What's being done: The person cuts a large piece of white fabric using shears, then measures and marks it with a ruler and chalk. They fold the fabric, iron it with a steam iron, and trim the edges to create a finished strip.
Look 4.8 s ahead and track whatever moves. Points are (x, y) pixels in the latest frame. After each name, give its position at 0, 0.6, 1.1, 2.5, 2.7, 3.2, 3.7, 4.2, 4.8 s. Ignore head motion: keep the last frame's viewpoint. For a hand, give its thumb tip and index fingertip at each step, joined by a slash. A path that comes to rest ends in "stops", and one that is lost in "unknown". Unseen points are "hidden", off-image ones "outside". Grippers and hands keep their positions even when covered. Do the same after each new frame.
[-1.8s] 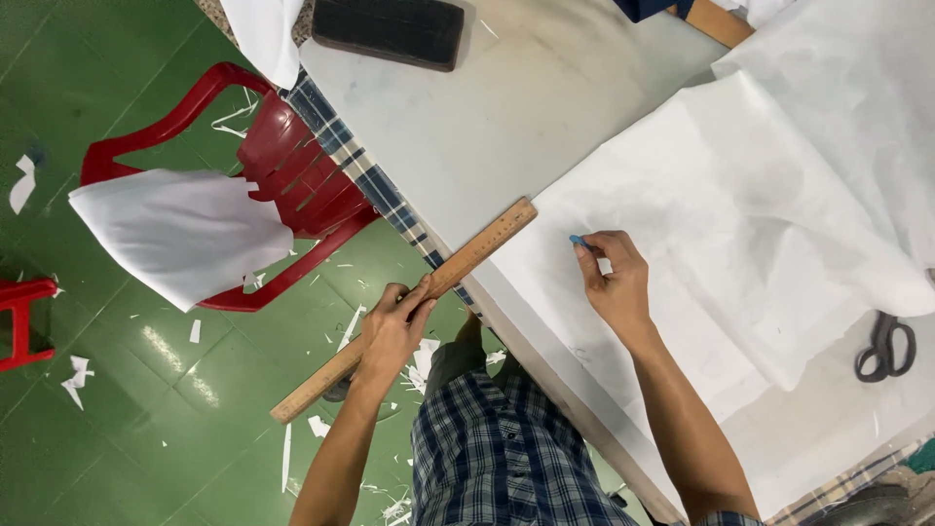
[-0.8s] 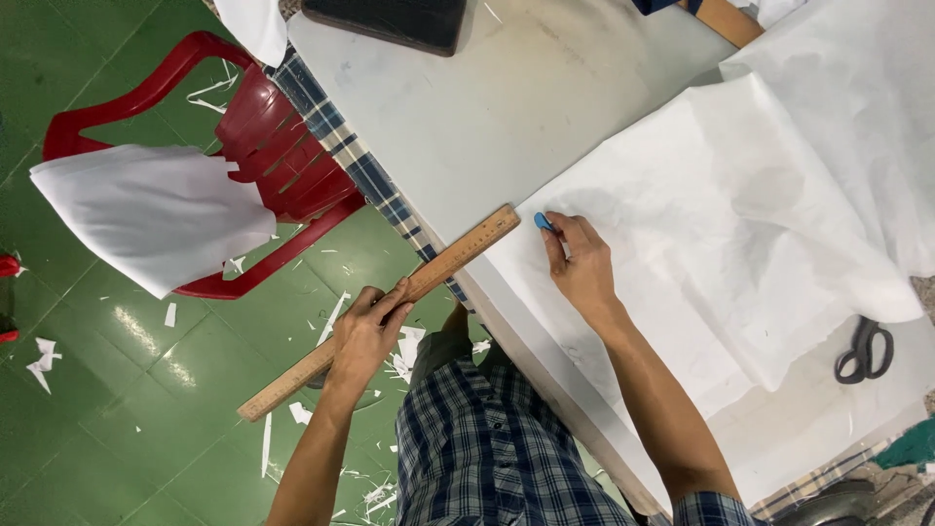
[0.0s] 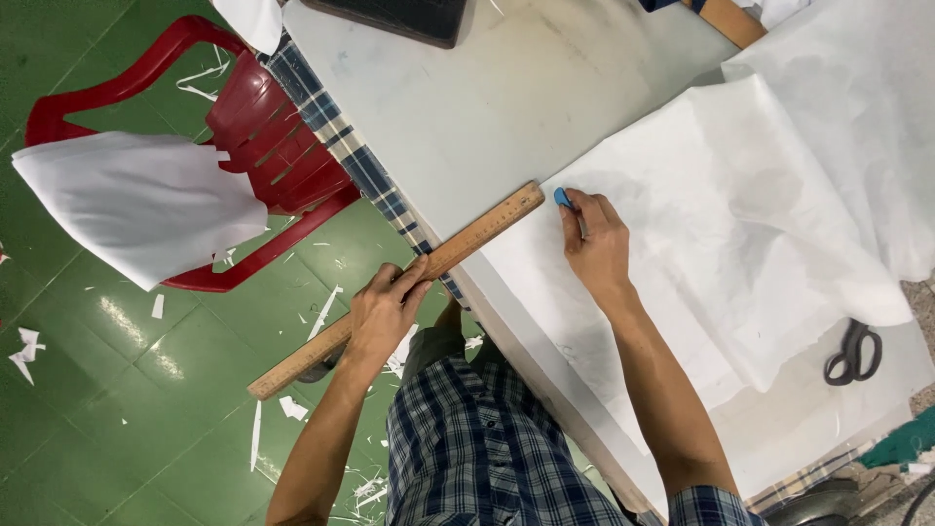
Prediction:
wooden ruler: (397, 289) (395, 292) (392, 294) (507, 280) (586, 325) (649, 353) (643, 348) stops
blue tailor's chalk: (562, 197) (542, 186) (527, 228) (768, 455) (770, 479) (719, 463) stops
left hand: (427, 284)/(427, 263) (425, 286)/(425, 262) (425, 286)/(426, 263) (504, 276)/(498, 274) (581, 311)/(569, 313) (598, 316)/(588, 276) (602, 305)/(587, 257) stops
right hand: (567, 208)/(568, 194) (549, 197)/(546, 184) (535, 238)/(531, 223) (746, 457)/(761, 448) (743, 471)/(764, 467) (687, 461)/(718, 456) (674, 461)/(711, 455) stops

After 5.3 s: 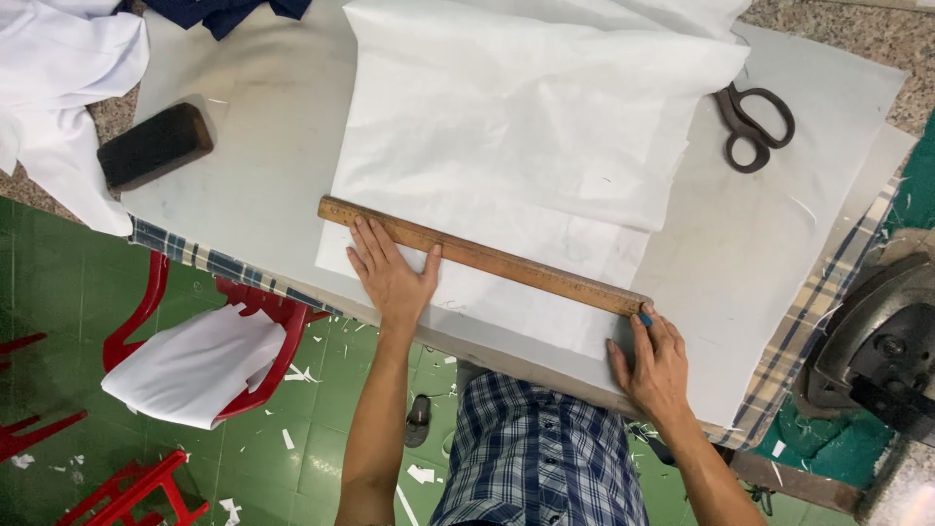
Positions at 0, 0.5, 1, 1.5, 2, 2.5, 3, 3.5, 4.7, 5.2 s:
wooden ruler: (485, 257) (481, 253) (470, 253) (438, 250) (425, 238) (473, 258) (477, 295) (477, 295) (473, 293) (459, 292)
blue tailor's chalk: (644, 319) (645, 316) (539, 251) (340, 190) (519, 242) (729, 304) (622, 352) (625, 351) (625, 350) (511, 280)
left hand: (440, 247)/(372, 220) (445, 248)/(374, 215) (443, 248)/(368, 217) (430, 244)/(358, 214) (438, 249)/(366, 216) (442, 252)/(369, 221) (437, 285)/(369, 256) (435, 284)/(367, 256) (438, 284)/(366, 255) (434, 285)/(358, 254)
right hand: (610, 341)/(631, 316) (612, 336)/(633, 312) (531, 267)/(528, 254) (344, 193)/(335, 184) (436, 234)/(443, 235) (727, 323)/(716, 308) (600, 380)/(616, 351) (595, 381)/(615, 350) (595, 378)/(615, 347) (505, 297)/(503, 281)

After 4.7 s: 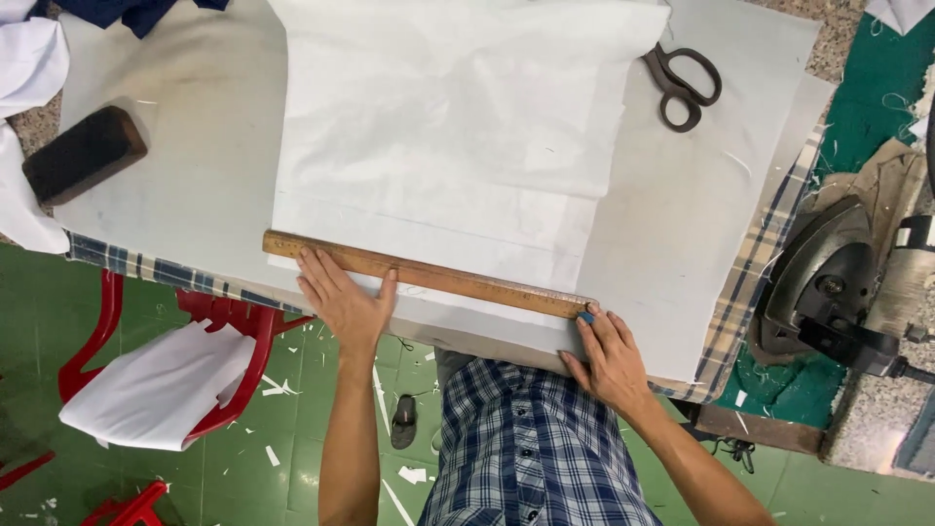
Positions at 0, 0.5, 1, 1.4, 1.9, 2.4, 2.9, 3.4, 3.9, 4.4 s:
wooden ruler: (431, 276) (439, 274) (438, 269) (441, 270) (432, 272) (431, 261) (436, 190) (431, 171) stops
blue tailor's chalk: (586, 319) (469, 259) (279, 222) (436, 238) (645, 259) (667, 222) stops
large dark shears: (671, 79) (671, 79) (671, 79) (671, 79) (671, 79) (655, 70) (709, 225) (686, 306) (687, 281) (653, 276)
left hand: (397, 272)/(319, 248) (392, 272)/(311, 248) (376, 272)/(310, 251) (383, 274)/(310, 248) (394, 272)/(315, 248) (398, 261)/(317, 247) (396, 190)/(315, 173) (489, 306)/(426, 275) (587, 321)/(520, 305) (588, 317)/(518, 303)
right hand: (560, 349)/(575, 316) (462, 277)/(457, 260) (274, 225)/(266, 218) (327, 244)/(331, 241) (650, 270)/(646, 259) (668, 131)/(670, 60) (679, 294)/(714, 267) (712, 376)/(697, 335) (745, 306)/(731, 311) (711, 302)/(692, 308)

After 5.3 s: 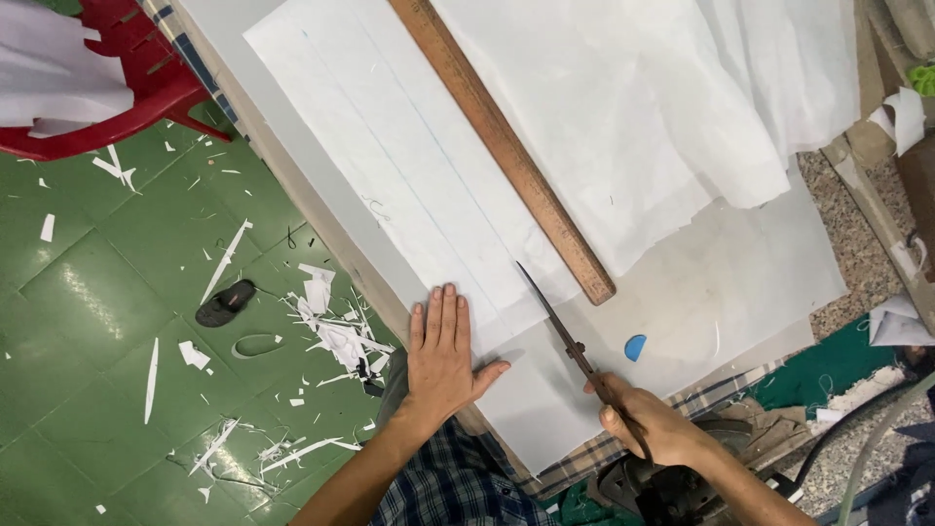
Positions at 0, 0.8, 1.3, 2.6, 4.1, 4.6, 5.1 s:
large dark shears: (576, 351) (554, 314) (537, 294) (479, 206) (417, 109) (383, 57) (483, 163)
left hand: (511, 362)/(462, 296) (484, 324)/(433, 254) (478, 324)/(429, 252) (413, 217)/(356, 144) (349, 122)/(283, 50) (360, 135)/(295, 59) (355, 131)/(285, 56)
right hand: (603, 409)/(580, 398) (580, 369)/(562, 366) (559, 351)/(551, 356) (495, 254)/(496, 273) (429, 158)/(443, 188) (393, 98)/(418, 147) (488, 223)/(494, 240)

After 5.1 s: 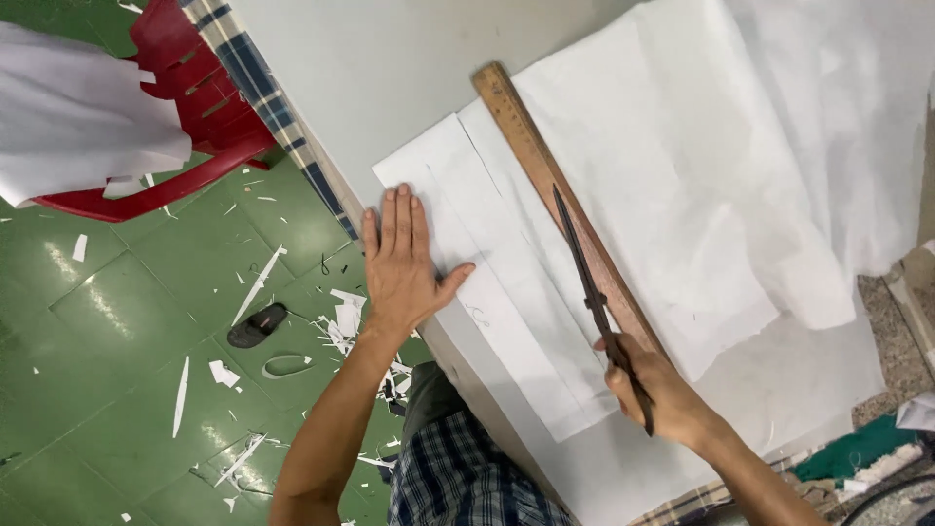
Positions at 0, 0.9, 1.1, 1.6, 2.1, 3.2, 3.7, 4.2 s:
large dark shears: (595, 301) (623, 474) (615, 468) (613, 461) (614, 467) (594, 434) (570, 397) (549, 367)
left hand: (475, 264)/(417, 198) (546, 411)/(514, 371) (544, 408)/(513, 368) (546, 409)/(512, 367) (547, 409)/(529, 370) (545, 411)/(515, 367) (493, 317)/(458, 273) (494, 316)/(456, 272)
right hand: (603, 364)/(593, 361) outside/(624, 509) outside/(614, 504) outside/(620, 505) outside/(616, 503) (619, 499)/(600, 482) (589, 461)/(575, 436) (568, 427)/(556, 410)

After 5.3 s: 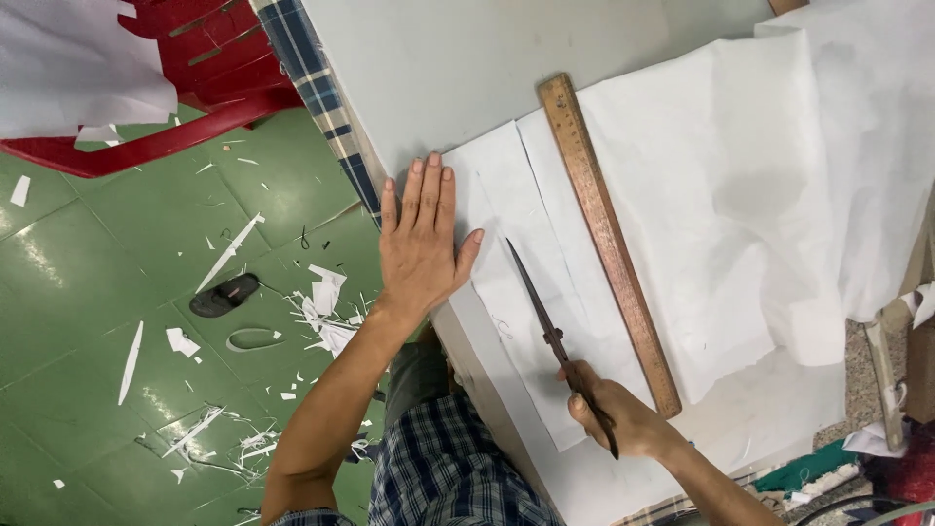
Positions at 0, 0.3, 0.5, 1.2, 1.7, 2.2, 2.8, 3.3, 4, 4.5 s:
large dark shears: (554, 336) (537, 307) (540, 309) (526, 267) (555, 275) (664, 400) (613, 401) (708, 274) (714, 282) (714, 282)
large white fabric piece: (745, 205) (745, 205) (745, 205) (745, 205) (745, 205) (745, 205) outside (523, 169) (176, 296) (418, 270)
left hand: (482, 227)/(449, 168) (481, 222)/(449, 162) (480, 221)/(449, 161) (478, 220)/(450, 158) (482, 223)/(459, 164) (666, 227)/(736, 162) unknown
right hand: (569, 396)/(554, 383) (546, 363)/(541, 358) (546, 365)/(543, 364) (530, 309)/(534, 328) (549, 350)/(559, 328) (669, 463)/(657, 441) (610, 449)/(613, 447) (701, 342)/(743, 320) (227, 393)/(198, 399) (421, 340)/(437, 316)

